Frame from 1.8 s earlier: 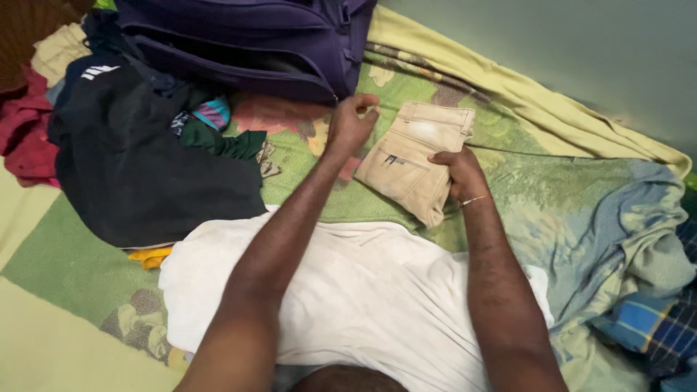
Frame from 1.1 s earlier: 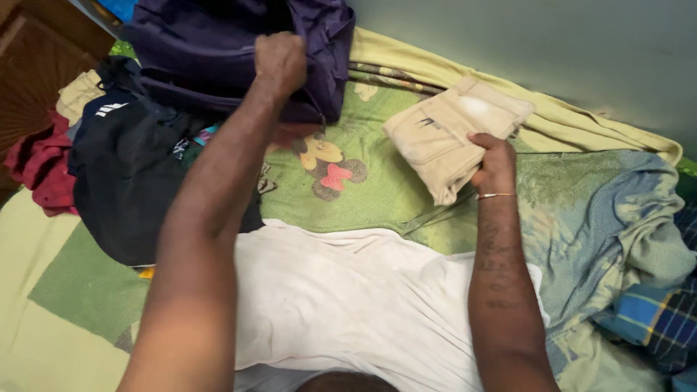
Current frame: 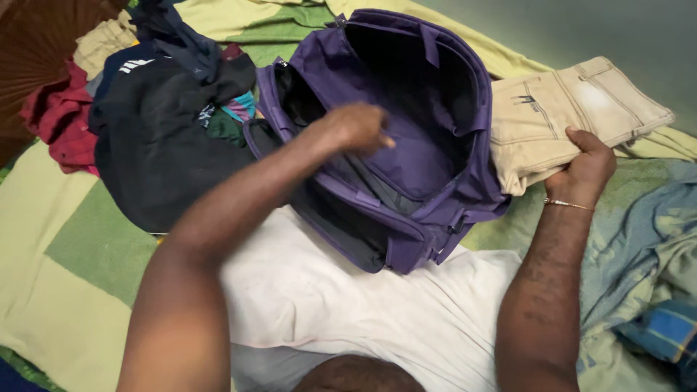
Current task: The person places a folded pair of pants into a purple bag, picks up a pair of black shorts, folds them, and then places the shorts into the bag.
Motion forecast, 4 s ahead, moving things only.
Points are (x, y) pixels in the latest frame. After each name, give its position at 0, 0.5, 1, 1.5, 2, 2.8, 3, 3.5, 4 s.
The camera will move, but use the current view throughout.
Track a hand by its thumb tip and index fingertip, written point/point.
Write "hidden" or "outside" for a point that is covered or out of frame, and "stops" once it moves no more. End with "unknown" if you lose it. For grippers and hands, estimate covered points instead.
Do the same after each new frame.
folded beige pants: (566, 118) (566, 123) (552, 118) (556, 121) (511, 140) stops
left hand: (389, 142)/(380, 133) (348, 119)/(340, 99) unknown
right hand: (575, 130)/(574, 110) (569, 131)/(578, 110) (558, 128)/(566, 112) (563, 135)/(565, 121) (494, 144)/(497, 123) (421, 157)/(411, 149) (427, 118)/(405, 90) (556, 98)/(587, 66) (359, 197)/(355, 161)

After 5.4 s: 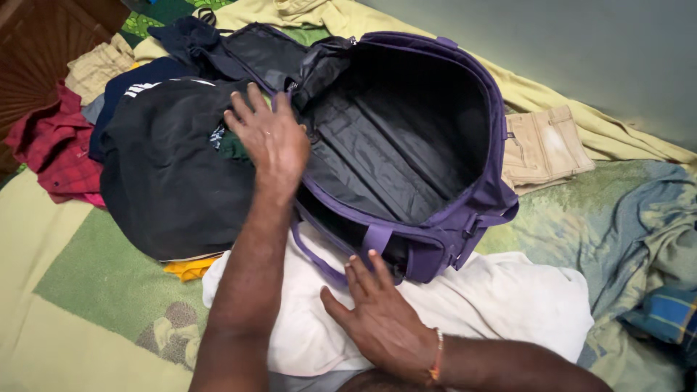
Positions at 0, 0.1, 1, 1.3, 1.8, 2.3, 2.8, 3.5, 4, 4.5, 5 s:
folded beige pants: (542, 148) (542, 148) (542, 148) (542, 148) (550, 138) (550, 132) (559, 132) (389, 133) (387, 128) (402, 123) (428, 140)
purple duffel bag: (396, 155) (397, 154) (380, 157) (379, 151) stops
left hand: (309, 128)/(283, 94) (330, 134)/(309, 102) (402, 236)/(396, 225) (412, 209)/(413, 186) (409, 154)/(408, 151) (405, 164)/(406, 160) (408, 165)/(408, 162) (339, 132)/(368, 124) (341, 127)/(376, 119) (375, 132)/(406, 133) (389, 139)/(366, 94)
right hand: (350, 320)/(326, 289) (360, 324)/(331, 291) (489, 187)/(483, 179) (558, 164)/(575, 156) (546, 166)/(545, 166) (538, 150)/(525, 143) (549, 147)/(548, 135) (407, 199)/(387, 160) (377, 208)/(386, 156) (416, 181)/(443, 125) (461, 171)/(466, 122)

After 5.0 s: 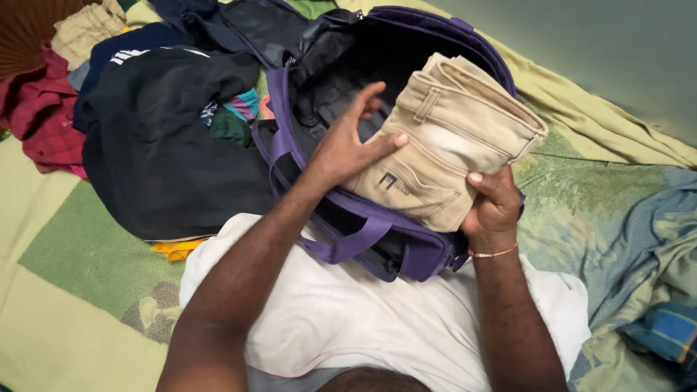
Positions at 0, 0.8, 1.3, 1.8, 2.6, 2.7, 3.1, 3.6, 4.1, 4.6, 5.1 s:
folded beige pants: (444, 146) (429, 147) (394, 140) (360, 121) (353, 120) (353, 119) (361, 114) (362, 115) (357, 113) (375, 104) (359, 117)
purple duffel bag: (387, 146) (387, 146) (392, 150) (394, 147) (394, 148) (394, 148) (397, 148) (402, 147) (399, 143) (398, 152) (398, 152)
left hand: (401, 139)/(380, 89) (399, 134)/(390, 113) (353, 119)/(334, 99) (286, 92)/(292, 75) (277, 83)/(276, 57) (279, 84)/(277, 58) (283, 86)/(286, 65) (295, 92)/(288, 66) (290, 92)/(288, 63) (363, 104)/(358, 79) (345, 125)/(344, 111)
right hand: (473, 179)/(482, 127) (446, 165)/(461, 129) (412, 126)/(424, 97) (383, 125)/(394, 116) (370, 131)/(378, 115) (371, 131)/(382, 111) (374, 129)/(388, 113) (398, 156)/(407, 126) (363, 178)/(356, 142) (344, 140)/(339, 106) (377, 121)/(382, 88)

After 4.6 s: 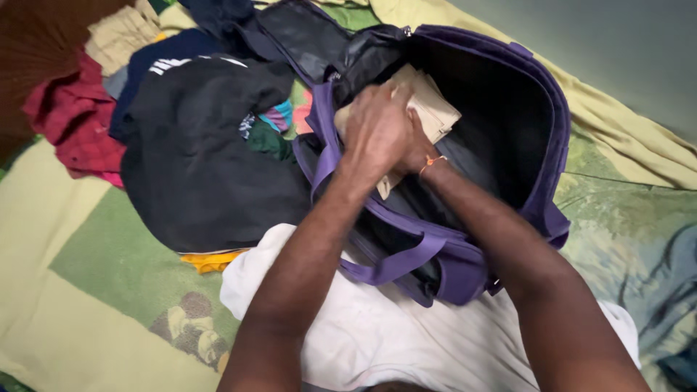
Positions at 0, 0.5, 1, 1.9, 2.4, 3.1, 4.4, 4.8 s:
folded beige pants: (412, 113) (394, 126) (395, 123) (345, 7) (362, 46) stops
purple duffel bag: (433, 161) (433, 161) (435, 154) (387, 53) (387, 52) (391, 88) stops
black shorts with white stripes: (200, 159) (200, 159) (200, 159) (200, 159) (200, 159) (205, 156) (536, 255) (549, 260)
left hand: (403, 114)/(400, 89) (382, 134)/(380, 120) (334, 116)/(315, 68) (306, 26)/outside (384, 84)/(358, 30) (396, 111)/(386, 66) (439, 266)/(462, 236) (460, 213)/(468, 203)
right hand: (375, 148)/(373, 113) (411, 131)/(419, 97) (515, 171)/(568, 134) (504, 17)/outside (466, 132)/(489, 112) (282, 193)/(293, 169) (484, 232)/(485, 206) (482, 227)/(488, 193)

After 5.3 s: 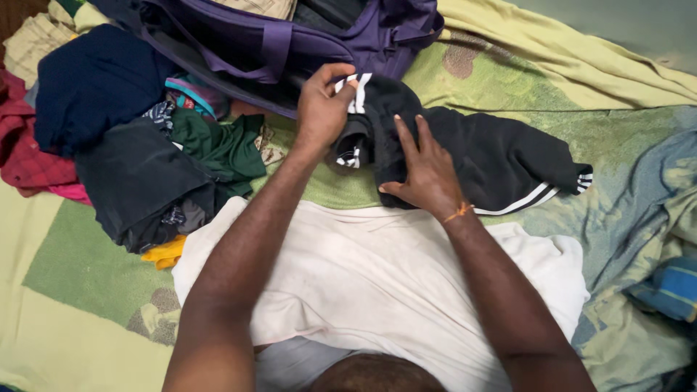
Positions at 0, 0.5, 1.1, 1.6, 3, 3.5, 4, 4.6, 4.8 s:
black shorts with white stripes: (466, 155) (466, 152) (466, 154) (468, 155) (450, 145) (448, 145) (464, 130) (438, 177) (406, 150)
left hand: (358, 87)/(353, 69) (368, 127)/(388, 103) (371, 123)/(380, 92) (368, 122)/(376, 93) (364, 105)/(364, 79) (364, 107)/(365, 78) (392, 141)/(402, 127) (342, 128)/(324, 114) (350, 77)/(336, 64)
right hand: (382, 193)/(399, 116) (389, 177)/(393, 142) (384, 199)/(373, 173) (391, 201)/(376, 189) (453, 158)/(459, 124) (448, 150)/(458, 134) (526, 116)/(522, 118) (651, 157)/(649, 144) (537, 89)/(558, 83)

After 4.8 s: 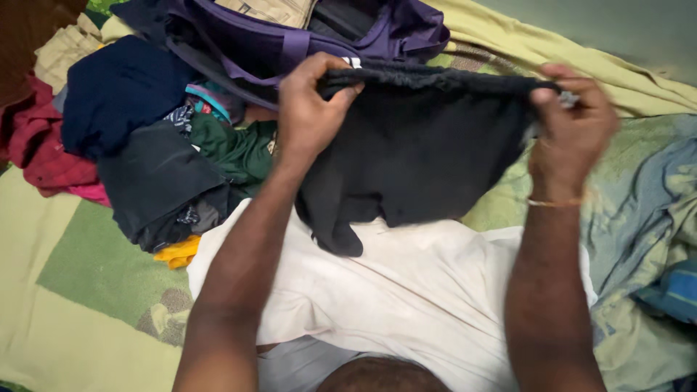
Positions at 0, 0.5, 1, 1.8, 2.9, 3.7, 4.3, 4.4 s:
black shorts with white stripes: (414, 147) (404, 149) (403, 151) (413, 144) (392, 173) (396, 184) stops
left hand: (360, 84)/(346, 72) (361, 76)/(351, 73) (361, 72)/(353, 87) (344, 63)/(331, 80) (378, 111)/(361, 119) (418, 151)/(425, 125) (411, 143)/(417, 146) (411, 143)/(417, 147)
right hand: (536, 96)/(556, 90) (498, 98)/(511, 88) (503, 99)/(514, 94) (563, 80)/(559, 92) (415, 150)/(416, 125) (437, 146)/(428, 132) (438, 147)/(434, 137) (439, 147)/(435, 140)

